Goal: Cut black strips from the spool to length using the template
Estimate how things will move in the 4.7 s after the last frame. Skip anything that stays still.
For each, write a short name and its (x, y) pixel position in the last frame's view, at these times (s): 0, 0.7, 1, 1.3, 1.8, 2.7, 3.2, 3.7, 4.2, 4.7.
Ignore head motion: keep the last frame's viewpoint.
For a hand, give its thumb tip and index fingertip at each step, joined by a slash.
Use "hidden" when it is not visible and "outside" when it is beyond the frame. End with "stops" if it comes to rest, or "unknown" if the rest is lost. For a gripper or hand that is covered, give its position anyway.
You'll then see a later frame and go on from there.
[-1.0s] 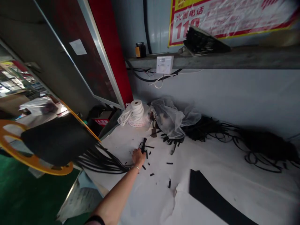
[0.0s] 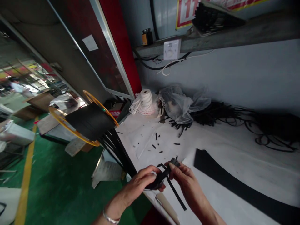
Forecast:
bundle of long black strips: (148, 178) (125, 206) (98, 201) (75, 201) (68, 197) (53, 212) outside (52, 222) (58, 214) (62, 219)
short black tie strip: (173, 186) (141, 204) (120, 203) (105, 194) (92, 200) (100, 198) (97, 206) outside outside (105, 207)
left hand: (159, 179)/(163, 179) (137, 200)/(142, 207) (109, 202)/(116, 204) (93, 198)/(100, 201) (88, 192)/(94, 199) (83, 213)/(90, 218) (80, 222)/outside (89, 218)/(95, 220) (89, 206)/(91, 213) (91, 212)/(91, 218)
right hand: (171, 165)/(171, 175) (147, 212)/(145, 191) (119, 198)/(121, 187) (105, 192)/(106, 200) (98, 187)/(101, 197) (102, 198)/(102, 207) (106, 193)/(112, 201) outside outside (106, 212)/(121, 212)

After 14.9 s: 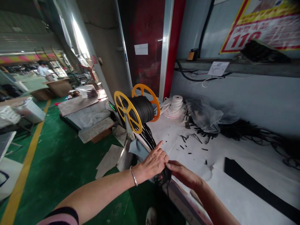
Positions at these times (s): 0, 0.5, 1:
bundle of long black strips: (163, 170) (163, 168) (164, 163)
left hand: (166, 160)/(165, 162) (165, 159)/(163, 159) (175, 171)/(170, 166)
right hand: (167, 165)/(160, 170) (163, 165)/(160, 172) (172, 173)/(169, 181)

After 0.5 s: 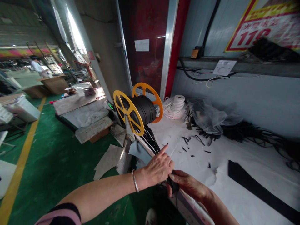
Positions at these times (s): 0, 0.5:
bundle of long black strips: (170, 178) (170, 171)
left hand: (171, 167)/(169, 166) (182, 179)/(177, 175)
right hand: (170, 174)/(167, 182) (180, 184)/(176, 192)

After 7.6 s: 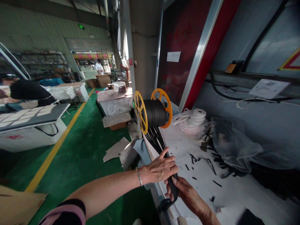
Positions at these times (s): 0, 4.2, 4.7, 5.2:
bundle of long black strips: (168, 169) outside outside (178, 196)
left hand: (175, 174)/(173, 172) (180, 192)/(178, 197) (183, 185)/(182, 187) (180, 177)/(179, 179)

